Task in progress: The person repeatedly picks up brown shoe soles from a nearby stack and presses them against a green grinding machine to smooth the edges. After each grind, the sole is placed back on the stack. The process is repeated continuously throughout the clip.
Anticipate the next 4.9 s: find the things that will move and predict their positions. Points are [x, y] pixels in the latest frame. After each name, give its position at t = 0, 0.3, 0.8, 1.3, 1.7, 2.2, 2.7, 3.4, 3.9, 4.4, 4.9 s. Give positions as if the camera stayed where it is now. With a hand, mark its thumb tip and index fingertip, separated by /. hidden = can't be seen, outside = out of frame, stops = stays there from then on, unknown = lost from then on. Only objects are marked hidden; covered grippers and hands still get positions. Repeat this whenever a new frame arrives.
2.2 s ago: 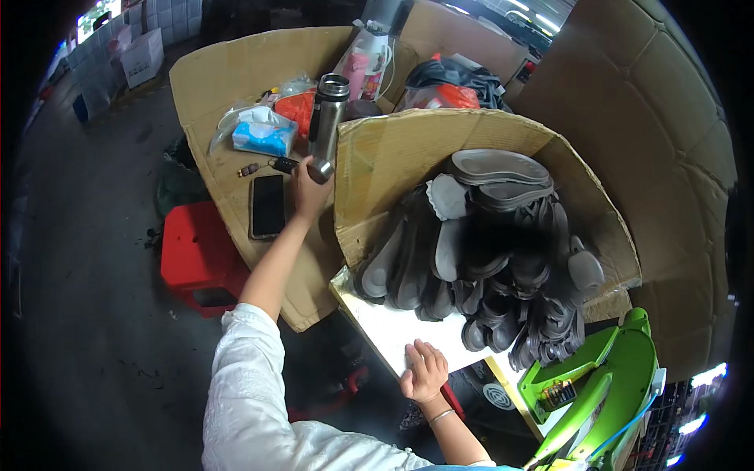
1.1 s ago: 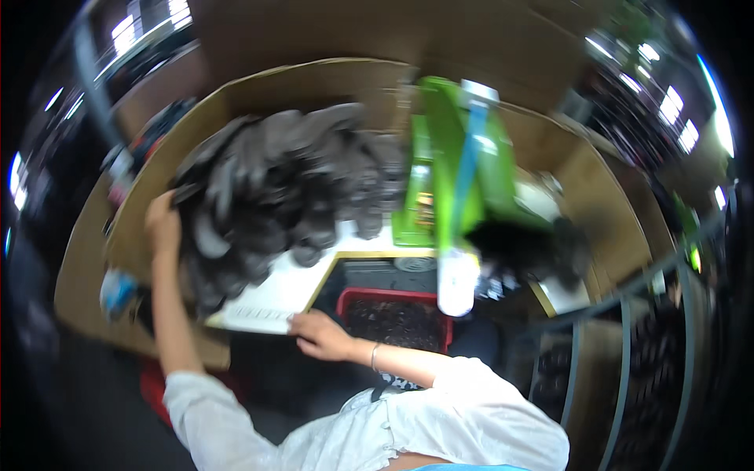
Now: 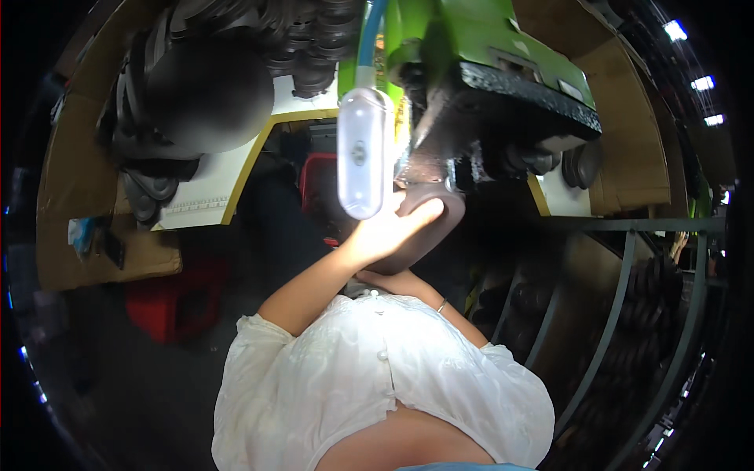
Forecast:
brown shoe sole: [415, 231] [412, 237] [412, 226] [419, 236] [448, 235] [389, 228] [378, 239] [401, 230] [427, 206] [353, 233] [430, 245]
left hand: [437, 208]/[428, 207] [404, 212]/[411, 206] [343, 218]/[344, 196] [407, 221]/[405, 213] [385, 216]/[386, 206] [301, 229]/[305, 218] [379, 251]/[371, 220] [359, 196]/[351, 178] [349, 215]/[342, 193] [290, 233]/[294, 224] [421, 278]/[417, 260]
right hand: [361, 276]/[358, 262] [416, 291]/[412, 269] [499, 241]/[492, 202] [418, 274]/[414, 241] [516, 259]/[514, 230] [456, 238]/[453, 201] [384, 204]/[392, 138] [462, 260]/[456, 241] [519, 187]/[499, 160] [428, 210]/[417, 182] [409, 211]/[416, 191]

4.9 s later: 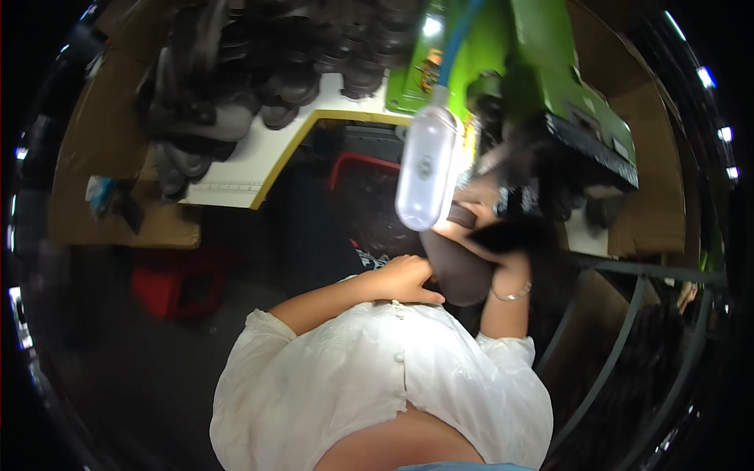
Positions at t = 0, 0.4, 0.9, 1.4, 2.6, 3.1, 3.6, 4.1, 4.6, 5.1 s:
brown shoe sole: [457, 261] [489, 204] [521, 137] [541, 84] hidden hidden hidden hidden hidden hidden
brown shoe sole: [203, 120] [202, 120] [378, 204] [514, 216] hidden hidden hidden hidden hidden hidden
brown shoe sole: hidden hidden [180, 62] [180, 62] [175, 71] [216, 136] [438, 235] [446, 254] [443, 233] [422, 236]
left hand: [440, 292]/[438, 274] [232, 141]/[232, 113] [336, 203]/[339, 189] [449, 262]/[455, 230] [208, 108]/[178, 119] [245, 163]/[229, 173] [435, 258]/[425, 217] [447, 235]/[449, 218] [378, 214]/[384, 201] [359, 258]/[376, 239]
right hand: [442, 226]/[451, 208] [569, 154]/[573, 140] [427, 243]/[422, 226] [450, 232]/[458, 215] [509, 168]/[525, 156] [453, 227]/[459, 217] [423, 261]/[423, 240] [450, 298]/[450, 284] [538, 231]/[536, 209] [450, 218]/[454, 186]

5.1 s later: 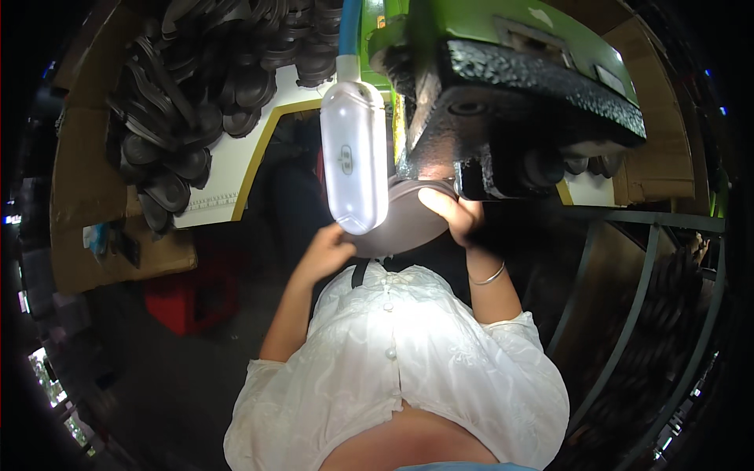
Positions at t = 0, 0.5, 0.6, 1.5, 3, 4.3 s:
brown shoe sole: [401, 219] [436, 232] [435, 228] [395, 224] [458, 206] hidden
left hand: [350, 249]/[364, 226] [425, 203]/[426, 187] [407, 201]/[410, 190] [352, 251]/[363, 240] [356, 221]/[351, 209] [381, 250]/[373, 216]
right hand: [427, 194]/[426, 159] [449, 279]/[438, 256] [479, 264]/[472, 243] [420, 201]/[418, 168] [525, 175]/[519, 155] [417, 208]/[410, 188]

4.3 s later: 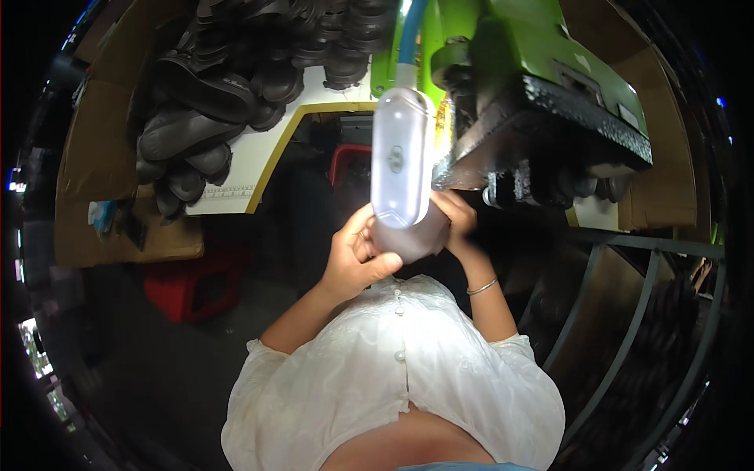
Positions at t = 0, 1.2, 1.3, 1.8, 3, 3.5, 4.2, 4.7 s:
brown shoe sole: [412, 233] [409, 224] [403, 226] [436, 237] [405, 227] [483, 220] hidden hidden
brown shoe sole: [203, 88] [203, 88] [203, 88] [203, 88] [203, 88] [203, 88] [186, 99] [416, 233]
left hand: [396, 253]/[391, 220] [329, 228]/[332, 210] [333, 243]/[339, 227] [451, 205]/[448, 193] [345, 238]/[353, 225] [425, 261]/[422, 239] [246, 112]/[227, 110] [402, 257]/[394, 226]
right hand: [430, 218]/[426, 198] [481, 213]/[483, 190] [449, 205]/[457, 181] [455, 214]/[451, 182] [449, 208]/[447, 173] [533, 156]/[540, 139] [456, 163]/[452, 162] [433, 212]/[442, 183]

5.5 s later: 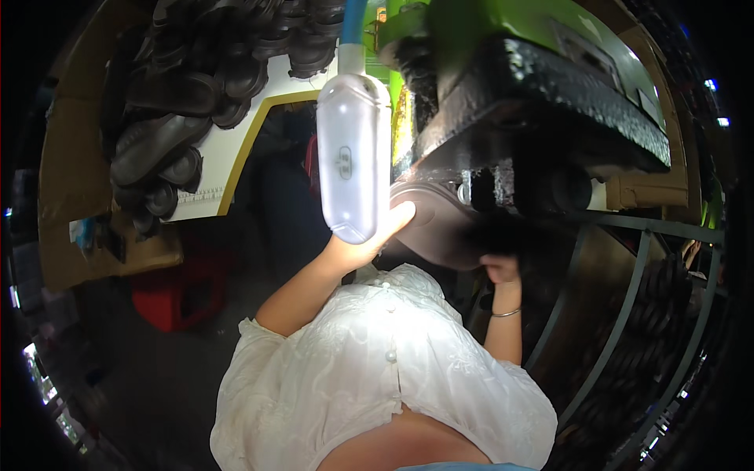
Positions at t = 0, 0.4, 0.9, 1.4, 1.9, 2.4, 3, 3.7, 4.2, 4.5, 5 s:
brown shoe sole: [438, 226] [409, 217] [394, 228] [422, 237] [450, 215] [395, 217] [486, 259] hidden hidden hidden hidden
brown shoe sole: [172, 93] [172, 93] [172, 93] [172, 93] [172, 93] [172, 93] [172, 93] [149, 101] [240, 222] [438, 219] [444, 226]
left hand: [404, 213]/[407, 193] [329, 215]/[333, 192] [359, 266]/[360, 245] [407, 201]/[411, 191] [368, 215]/[372, 203] [281, 209]/[286, 197] [411, 280]/[408, 260] [199, 115]/[200, 78] [323, 197]/[239, 186] [449, 214]/[436, 196] [426, 195]/[421, 198]
right hand: [485, 259]/[487, 234] [502, 214]/[494, 184] [406, 202]/[403, 179] [437, 279]/[427, 258] [546, 167]/[530, 148] [441, 205]/[439, 169] [432, 185]/[433, 170] [473, 128]/[479, 110] [419, 197]/[428, 168] [402, 212]/[409, 180] [451, 175]/[456, 155]

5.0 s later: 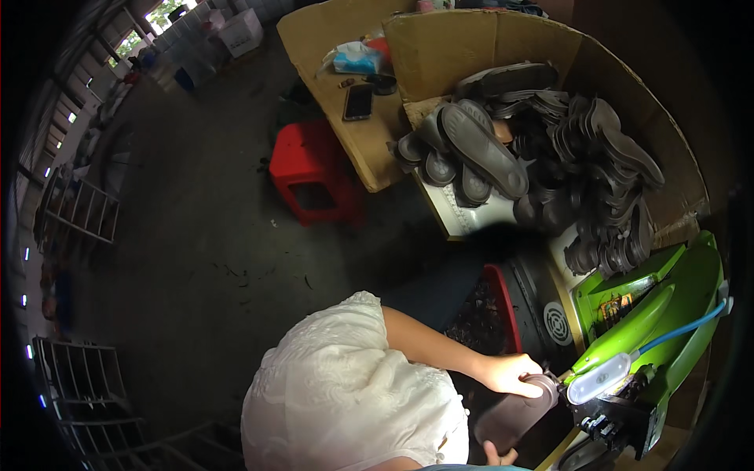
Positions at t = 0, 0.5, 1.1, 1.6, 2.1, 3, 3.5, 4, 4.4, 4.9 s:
brown shoe sole: [516, 414] [540, 380] [538, 402] [522, 414] [545, 400] [551, 422] [636, 387] hidden hidden hidden
brown shoe sole: [484, 151] [484, 151] [484, 151] [484, 151] [484, 151] [484, 151] [484, 151] [484, 151] [488, 150] [497, 363]
left hand: [538, 395]/[529, 392] [514, 342]/[521, 326] [474, 390]/[498, 375] [525, 392]/[529, 381] [494, 345]/[503, 338] [465, 397]/[482, 380] [475, 358]/[484, 347] [480, 332]/[484, 323] [497, 179]/[520, 156] [502, 400]/[536, 343]
right hand: [535, 397]/[547, 391] [545, 452]/[565, 429] [537, 392]/[541, 388] [466, 439]/[475, 426] [552, 434]/[562, 415] [596, 440]/[608, 436] [602, 392]/[611, 400] [618, 397]/[617, 394] [604, 406]/[607, 400] [465, 373]/[488, 357]

